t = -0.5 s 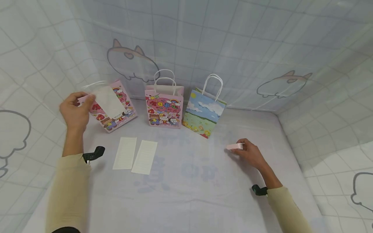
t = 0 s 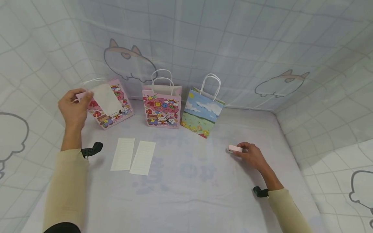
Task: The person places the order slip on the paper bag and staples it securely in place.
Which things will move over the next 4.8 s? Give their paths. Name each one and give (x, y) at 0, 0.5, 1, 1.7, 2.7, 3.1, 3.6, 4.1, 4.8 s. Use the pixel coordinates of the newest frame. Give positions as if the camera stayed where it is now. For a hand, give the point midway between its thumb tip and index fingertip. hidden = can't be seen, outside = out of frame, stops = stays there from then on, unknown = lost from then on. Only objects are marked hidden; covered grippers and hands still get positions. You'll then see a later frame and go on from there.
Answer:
blue landscape paper bag: (202, 113) (202, 113) (202, 113) (202, 113) (202, 113) (202, 114) (205, 118) (205, 121) (198, 132)
white order slip: (143, 158) (143, 158) (143, 158) (143, 158) (143, 159) (143, 159) (146, 159) (166, 150) (190, 136)
left hand: (82, 91) (83, 91) (73, 90) (93, 112) (140, 147) (139, 147) (144, 144) (161, 143) (181, 131)
right hand: (232, 151) (233, 153) (232, 146) (224, 119) (214, 108) (214, 108) (218, 109) (219, 113) (211, 120)

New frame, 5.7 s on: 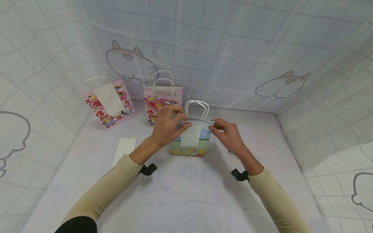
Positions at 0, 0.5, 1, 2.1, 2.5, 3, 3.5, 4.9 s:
small pink stapler: (233, 153) (233, 153) (233, 153) (233, 153) (233, 153) (233, 153) (234, 152) (229, 127)
left hand: (183, 123) (181, 116) (183, 115) (180, 123) stops
right hand: (205, 126) (204, 127) (203, 127) (197, 124) (199, 124) (224, 131) (232, 148) (223, 129)

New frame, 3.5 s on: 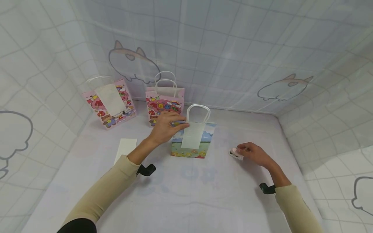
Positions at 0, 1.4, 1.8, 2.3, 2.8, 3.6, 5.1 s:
small pink stapler: (236, 154) (231, 129) (226, 120) (222, 114) (214, 112) (206, 114) (201, 124)
right hand: (233, 150) (225, 131) (220, 122) (216, 115) (207, 113) (199, 115) (194, 126)

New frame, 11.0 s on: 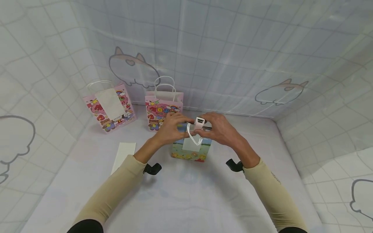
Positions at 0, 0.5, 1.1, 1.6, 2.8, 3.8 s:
blue landscape paper bag: (191, 144) (191, 144) (191, 144) (191, 144) (191, 144) (171, 136)
small pink stapler: (199, 124) (198, 124) (198, 124) (198, 125) (198, 126) (223, 116)
white order slip: (192, 142) (192, 142) (191, 142) (192, 142) (192, 142) (171, 133)
left hand: (190, 128) (189, 128) (190, 128) (189, 128) (190, 130) (158, 117)
right hand: (191, 127) (191, 128) (192, 130) (192, 131) (193, 131) (215, 113)

